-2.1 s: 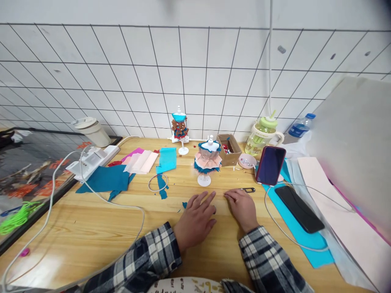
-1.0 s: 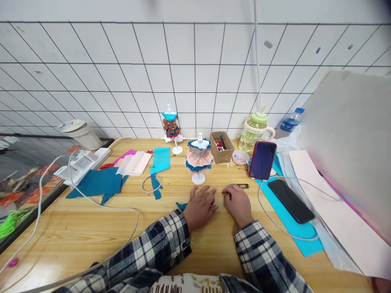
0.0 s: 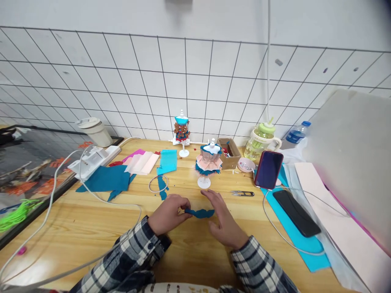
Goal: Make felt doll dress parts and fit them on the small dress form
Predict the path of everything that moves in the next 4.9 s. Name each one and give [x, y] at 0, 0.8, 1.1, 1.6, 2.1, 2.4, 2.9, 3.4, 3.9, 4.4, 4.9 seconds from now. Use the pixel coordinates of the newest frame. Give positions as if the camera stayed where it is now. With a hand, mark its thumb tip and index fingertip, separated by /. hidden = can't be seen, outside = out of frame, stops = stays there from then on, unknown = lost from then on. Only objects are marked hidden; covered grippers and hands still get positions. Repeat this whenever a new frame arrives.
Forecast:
small dress form with pink and teal ruffled dress: [209, 163] [208, 164] [211, 182] [210, 189] [209, 199] [211, 201] [202, 204] [195, 206] [187, 212] [187, 227] [191, 230]
teal felt strip: [200, 213] [224, 189] [216, 189] [233, 192] [225, 195] [224, 198] [212, 205] [207, 220] [201, 210] [201, 211] [203, 220]
left hand: [190, 214]/[188, 212] [211, 182]/[211, 186] [200, 204]/[203, 209] [195, 206]/[202, 205] [192, 212]/[197, 215] [185, 217]/[186, 189] [203, 211]/[209, 177] [192, 209]/[198, 179] [185, 216]/[191, 187] [184, 230]/[192, 202] [187, 229]/[196, 207]
right hand: [210, 223]/[202, 196] [220, 191]/[217, 189] [216, 189]/[216, 188] [224, 189]/[240, 169] [219, 197]/[224, 181] [216, 199]/[220, 190] [205, 208]/[212, 198] [202, 217]/[209, 184] [210, 208]/[208, 208] [200, 211]/[199, 207] [205, 217]/[201, 216]

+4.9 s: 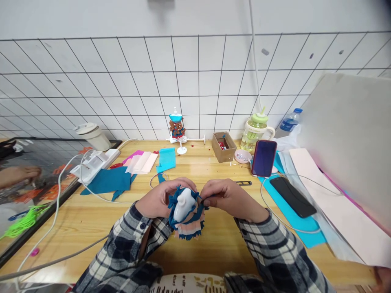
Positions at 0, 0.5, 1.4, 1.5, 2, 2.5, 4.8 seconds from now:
small dress form with pink and teal ruffled dress: [186, 212] [186, 217] [189, 197] [184, 196] [183, 198] [188, 200] hidden
teal felt strip: [200, 207] [203, 203] [203, 201] [198, 203] [193, 205] [195, 203] [187, 248]
left hand: [185, 215]/[192, 195] [187, 212]/[192, 184] [190, 212]/[179, 167] [189, 200]/[179, 166] [183, 202]/[178, 172] [188, 211]/[176, 180] unknown
right hand: [201, 203]/[198, 203] [199, 208]/[199, 206] [198, 203]/[196, 200] [198, 207]/[193, 199] [199, 208]/[201, 204] [202, 195]/[199, 193] [187, 246]/[181, 237]

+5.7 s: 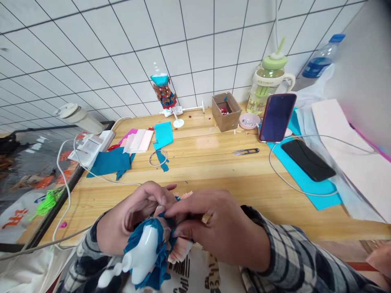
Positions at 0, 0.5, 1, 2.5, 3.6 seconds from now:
small dress form with pink and teal ruffled dress: hidden [157, 247] [164, 255] [172, 182] [150, 163]
teal felt strip: [172, 228] [174, 234] [187, 215] hidden hidden
right hand: [173, 229]/[166, 222] [176, 227]/[171, 228] [177, 237]/[194, 204] [196, 185]/[192, 182] [211, 174]/[212, 146]

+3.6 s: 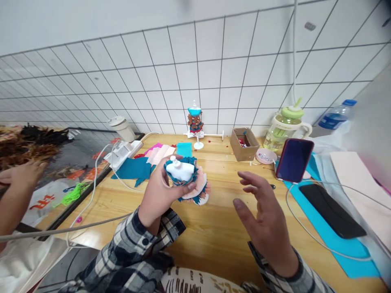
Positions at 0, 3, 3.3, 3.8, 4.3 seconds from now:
small dress form with pink and teal ruffled dress: [185, 179] [206, 225] [204, 225] [208, 215] [206, 220]
teal felt strip: hidden [200, 236] [199, 239] [206, 217] [204, 221]
left hand: [196, 186]/[184, 164] [188, 236]/[188, 246] [184, 236]/[181, 234] [199, 223]/[205, 226] [199, 227]/[203, 227]
right hand: [236, 200]/[240, 176] [219, 241]/[212, 236] [216, 236]/[212, 239] [221, 231]/[213, 225] [216, 227]/[210, 226]

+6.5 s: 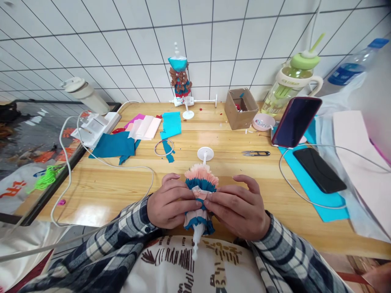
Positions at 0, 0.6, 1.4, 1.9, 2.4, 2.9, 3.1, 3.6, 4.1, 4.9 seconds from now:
small dress form with pink and teal ruffled dress: [200, 199] [199, 197] [201, 197] [205, 198] [205, 200] [205, 201] [204, 202] [204, 202] [204, 199] [205, 215]
teal felt strip: [201, 203] [200, 200] [201, 199] [210, 202] [210, 205] [209, 208] [209, 207] [208, 205] [207, 202] [211, 220]
left hand: [191, 209]/[200, 206] [186, 206]/[198, 203] [187, 204]/[197, 202] [191, 207]/[205, 204] [192, 208]/[207, 208] [193, 212]/[208, 206] [193, 213]/[207, 208] [193, 212]/[204, 207] [192, 209]/[204, 203] [194, 223]/[212, 222]
right hand: [215, 207]/[206, 207] [253, 172]/[250, 165] [236, 156]/[236, 158] [236, 187]/[227, 186] [226, 206]/[216, 205] [221, 209]/[211, 208] [224, 209]/[211, 209] [236, 209]/[223, 204] [224, 211]/[218, 210] [223, 231]/[216, 232]

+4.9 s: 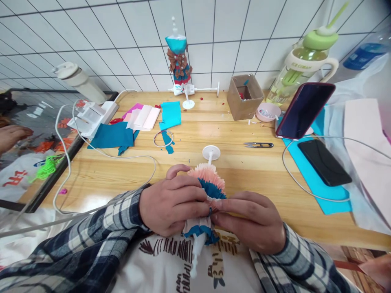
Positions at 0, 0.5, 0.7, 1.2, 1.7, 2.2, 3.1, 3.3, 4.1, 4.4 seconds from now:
small dress form with pink and teal ruffled dress: [203, 205] [203, 204] [202, 206] [203, 209] [204, 211] [205, 208] [203, 216] stops
left hand: [192, 213]/[211, 212] [193, 214]/[210, 213] [193, 218]/[208, 220] [191, 221]/[207, 225] [194, 222]/[209, 222] [196, 222]/[211, 218] [198, 233]/[205, 237] [199, 234]/[207, 238] [196, 230]/[207, 232] [192, 230]/[206, 228]
right hand: [221, 222]/[214, 222] [223, 220]/[213, 224] [219, 219]/[212, 222] [212, 218]/[211, 219] [213, 219]/[217, 219] [218, 223]/[212, 218] [215, 221]/[207, 228] [212, 226]/[208, 229] [217, 228]/[208, 227] [215, 228]/[208, 226]

